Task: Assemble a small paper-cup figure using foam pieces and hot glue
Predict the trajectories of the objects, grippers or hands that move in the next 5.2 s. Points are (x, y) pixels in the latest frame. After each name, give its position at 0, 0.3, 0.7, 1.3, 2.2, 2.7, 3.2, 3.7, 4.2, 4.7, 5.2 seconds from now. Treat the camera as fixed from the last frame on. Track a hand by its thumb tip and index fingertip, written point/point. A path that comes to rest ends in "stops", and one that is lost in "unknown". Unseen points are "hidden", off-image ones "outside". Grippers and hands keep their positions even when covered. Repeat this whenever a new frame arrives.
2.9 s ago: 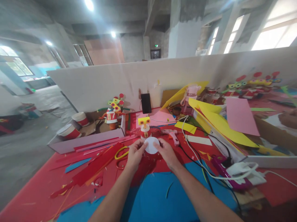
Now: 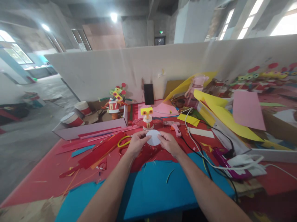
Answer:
white round disc: (153, 138) (153, 139) (152, 141) (151, 136) (153, 132) stops
left hand: (152, 136)/(152, 135) (153, 138)/(152, 137) (154, 138)/(151, 139) (149, 130)/(151, 133) (152, 135)/(154, 135) stops

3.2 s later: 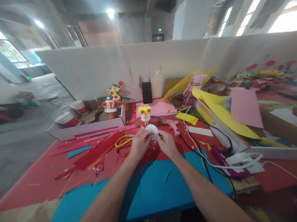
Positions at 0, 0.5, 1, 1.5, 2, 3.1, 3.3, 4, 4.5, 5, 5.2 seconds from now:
left hand: (151, 135)/(153, 135) (152, 136)/(154, 139) (152, 135)/(154, 133) (153, 136)/(156, 135) (151, 135)/(152, 139) (149, 135)/(150, 136) (145, 133)/(146, 132) (149, 136)/(151, 137) (146, 134)/(148, 135) (150, 135)/(152, 135) (150, 135)/(153, 136)

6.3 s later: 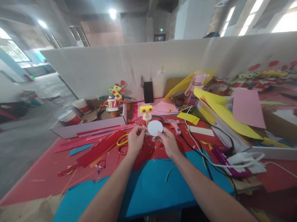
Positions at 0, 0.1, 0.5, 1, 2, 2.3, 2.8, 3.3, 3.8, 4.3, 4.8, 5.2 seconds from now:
white round disc: (155, 128) (155, 128) (156, 127) (157, 126) (153, 136) (156, 136) (152, 137) (151, 135) (149, 136) (150, 134) (147, 135) (150, 134)
left hand: (145, 130)/(146, 130) (144, 131)/(146, 128) (145, 130)/(148, 128) (148, 129)/(149, 132) (151, 132)/(153, 128) (154, 133)/(154, 133) (150, 131)/(152, 129) (152, 132)/(150, 131) (150, 135)/(148, 134) (151, 134)/(148, 131) (150, 136)/(146, 134) (153, 134)/(149, 131)
right hand: (157, 131)/(156, 130) (157, 131)/(156, 130) (157, 130)/(157, 130) (158, 130)/(157, 128) (154, 133)/(153, 134) (155, 132)/(153, 133) (152, 135)/(150, 137) (153, 135)/(152, 139) (152, 138)/(150, 139) (153, 135)/(151, 137) (152, 139)/(149, 140) (154, 135)/(153, 138)

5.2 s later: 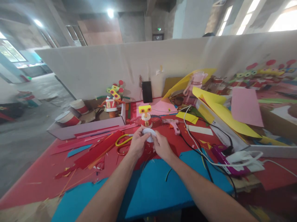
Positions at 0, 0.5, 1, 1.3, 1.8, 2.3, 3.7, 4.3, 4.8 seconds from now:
left hand: (152, 134)/(148, 131) (147, 137)/(144, 134) (150, 135)/(148, 132) (146, 136)/(145, 133) (146, 129)/(146, 126) (151, 134)/(152, 134) (144, 132)/(147, 129) (143, 134)/(148, 136) (145, 131)/(149, 129)

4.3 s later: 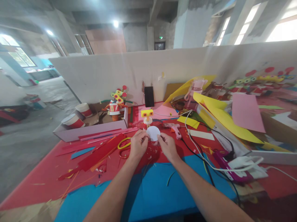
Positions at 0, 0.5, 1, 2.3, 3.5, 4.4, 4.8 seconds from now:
left hand: (146, 137)/(150, 139) (147, 134)/(151, 133) (151, 136)/(154, 137) (153, 137)/(155, 140) (150, 137)/(152, 140) (151, 137)/(154, 138) (152, 137)/(154, 138)

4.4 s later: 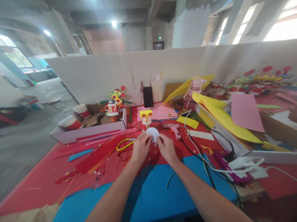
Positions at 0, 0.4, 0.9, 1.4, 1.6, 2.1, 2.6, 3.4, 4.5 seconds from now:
left hand: (150, 138)/(154, 139) (151, 138)/(153, 139) (150, 139)/(153, 142) (148, 135)/(149, 135) (144, 134)/(146, 133) (145, 132)/(146, 133) (150, 135)/(151, 132) (150, 134)/(150, 134) (152, 136)/(151, 137)
right hand: (156, 136)/(157, 143) (156, 138)/(157, 144) (157, 139)/(156, 145) (158, 136)/(157, 141) (158, 135)/(157, 139) (158, 135)/(157, 138) (153, 138)/(154, 139) (156, 135)/(156, 137) (153, 138)/(152, 139)

